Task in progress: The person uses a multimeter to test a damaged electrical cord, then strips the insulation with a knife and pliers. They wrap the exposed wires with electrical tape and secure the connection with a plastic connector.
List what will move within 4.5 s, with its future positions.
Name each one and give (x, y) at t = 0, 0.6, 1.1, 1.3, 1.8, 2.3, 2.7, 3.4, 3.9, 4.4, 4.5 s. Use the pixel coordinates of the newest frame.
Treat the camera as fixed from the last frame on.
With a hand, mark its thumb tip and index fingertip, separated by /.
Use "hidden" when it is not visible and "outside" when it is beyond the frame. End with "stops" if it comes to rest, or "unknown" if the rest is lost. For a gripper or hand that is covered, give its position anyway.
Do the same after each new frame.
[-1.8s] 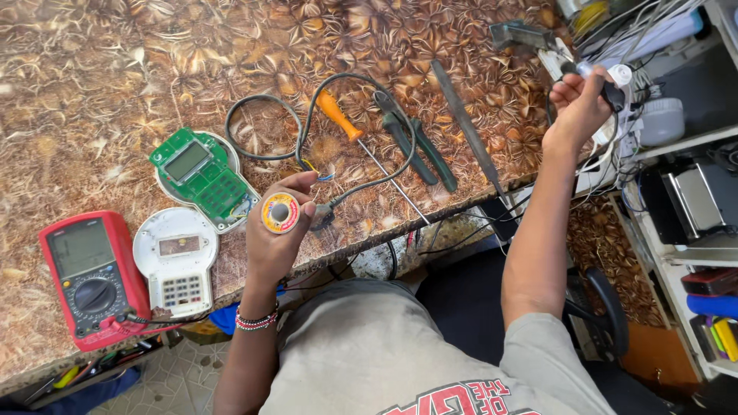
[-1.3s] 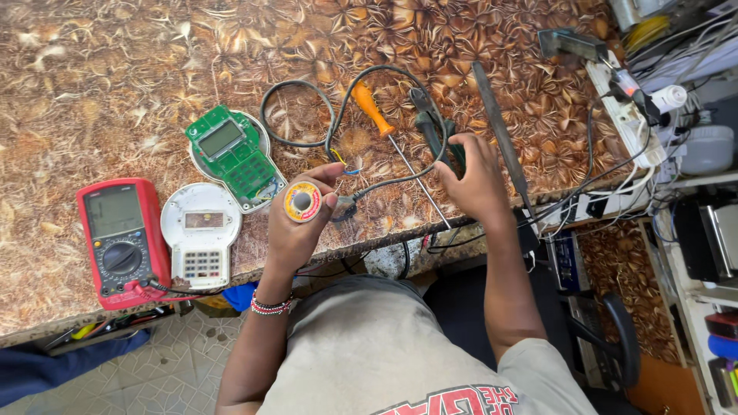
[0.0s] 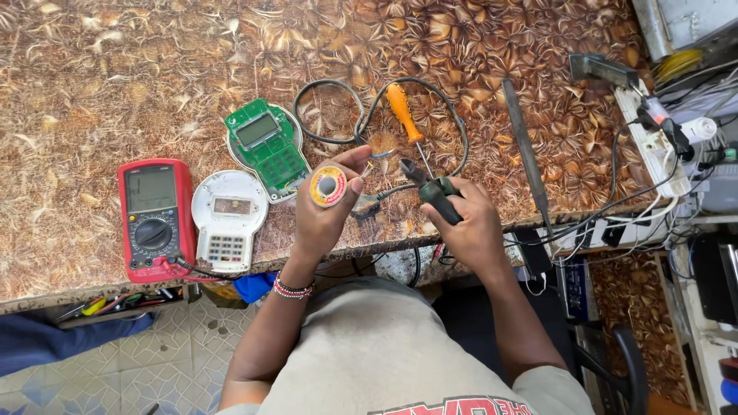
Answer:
right hand: (425, 214)/(439, 217) (415, 208)/(420, 205) (411, 210)/(420, 212) (409, 209)/(422, 217) (416, 201)/(434, 220) (416, 204)/(434, 221) (418, 203)/(432, 216) stops

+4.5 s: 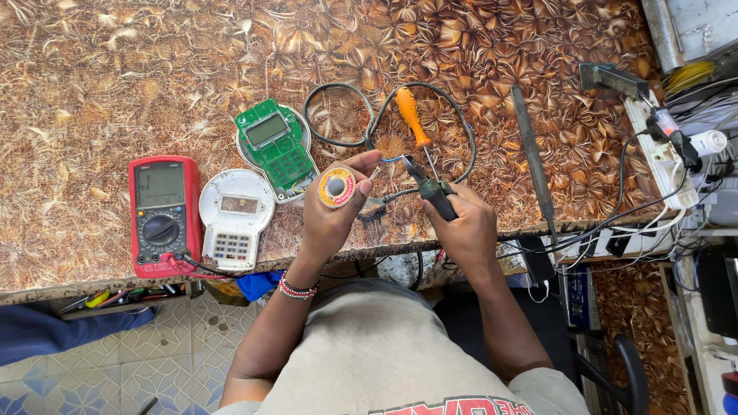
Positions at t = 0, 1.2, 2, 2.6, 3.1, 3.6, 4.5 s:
solder spool with yellow and red label: (336, 187) (355, 204) (346, 209) (351, 213) stops
soldering iron: (668, 123) (668, 123) (534, 223) (483, 221) (479, 220) (478, 219) (505, 225)
green-handled cutting pliers: (432, 189) (480, 166) stops
black power cord with plug: (376, 124) (392, 125) (363, 138) stops
left hand: (372, 190)/(372, 189) (386, 198)/(382, 195) (372, 205)/(365, 202) (377, 208)/(365, 203) stops
right hand: (425, 205)/(440, 219) (656, 118)/(628, 128) (531, 235)/(533, 213) (461, 228)/(453, 216) (460, 228)/(449, 215) (460, 227)/(450, 214) (491, 235)/(480, 220)

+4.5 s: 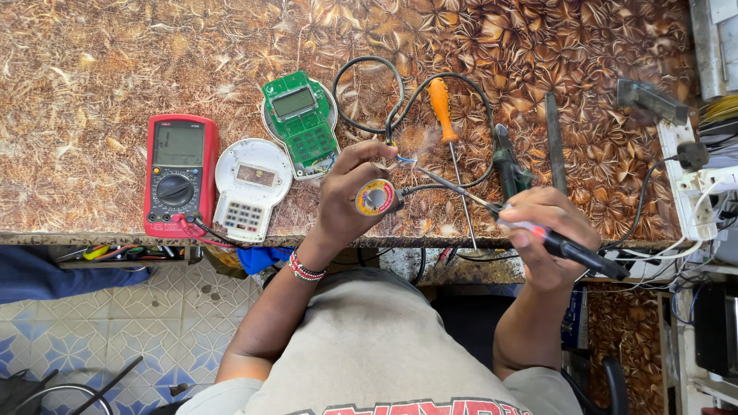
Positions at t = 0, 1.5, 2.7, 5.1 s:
solder spool with yellow and red label: (375, 197) (384, 180) (388, 180) (252, 344)
soldering iron: (533, 229) (716, 138) stops
green-handled cutting pliers: (509, 166) (514, 166) (453, 181) (516, 190)
black power cord with plug: (395, 121) (418, 114) (424, 109) (400, 120)
left hand: (403, 194)/(389, 187) (411, 187)/(404, 180) (421, 185)/(418, 175) (288, 378)/(303, 383)
right hand: (517, 238)/(508, 221) (509, 193)/(533, 174) (436, 197)/(445, 205) (467, 177)/(460, 164)

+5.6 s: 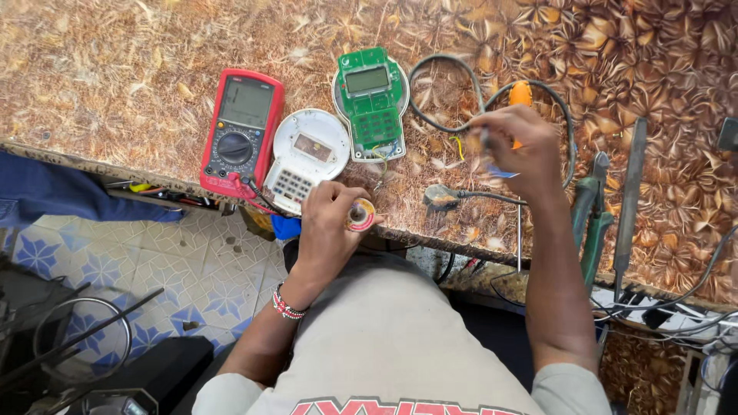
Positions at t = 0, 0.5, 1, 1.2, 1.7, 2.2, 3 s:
solder spool with yellow and red label: (360, 214) (450, 137) (463, 129) (469, 125) (489, 112) stops
black power cord with plug: (487, 113) (566, 87) (598, 105) (573, 112) (565, 138) (532, 161) (535, 164)
left hand: (383, 225)/(367, 202) (440, 162)/(446, 119) (512, 114)/(528, 103) (488, 120)/(504, 110) (444, 198)/(434, 144) (407, 236)/(416, 224) (373, 185)/(372, 154)
right hand: (488, 134)/(478, 127) (646, 116)/(640, 113) (706, 166)/(674, 146) (729, 179)/(707, 160) (669, 223)/(657, 200) (437, 265)/(420, 239) (416, 236)/(403, 213)

